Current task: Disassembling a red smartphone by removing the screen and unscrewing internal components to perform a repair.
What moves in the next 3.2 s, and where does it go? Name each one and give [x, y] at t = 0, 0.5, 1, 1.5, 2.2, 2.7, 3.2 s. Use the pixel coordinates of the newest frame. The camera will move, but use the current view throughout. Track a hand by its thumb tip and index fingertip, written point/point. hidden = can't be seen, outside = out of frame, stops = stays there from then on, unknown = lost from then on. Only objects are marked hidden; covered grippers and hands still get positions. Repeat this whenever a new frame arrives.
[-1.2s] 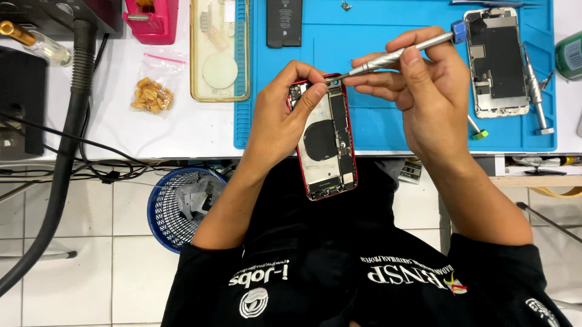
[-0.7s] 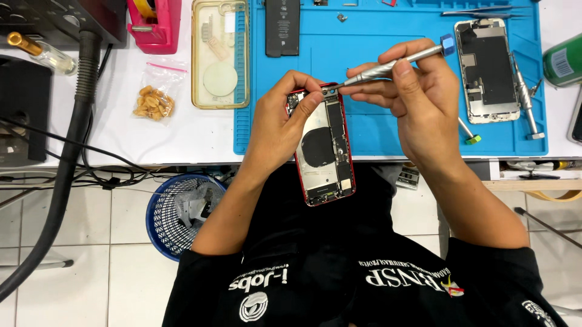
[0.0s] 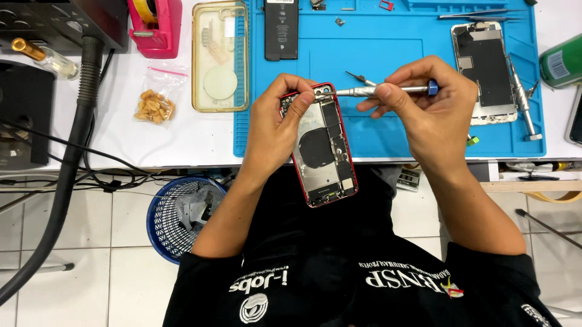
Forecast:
silver screwdriver with blue cap: [380, 92] [401, 84] [391, 97] [381, 103] [369, 105] [344, 110] [339, 112]
left hand: [311, 89]/[312, 95] [314, 102]/[318, 86] [312, 90]/[318, 88] [314, 98]/[321, 95] [314, 98]/[321, 96] [311, 102]/[320, 98] [309, 108]/[321, 100]
right hand: [374, 83]/[387, 85] [397, 82]/[417, 79] [382, 97]/[396, 99] [379, 102]/[384, 105] [371, 104]/[374, 108] [349, 113]/[364, 112] [342, 119]/[384, 115]

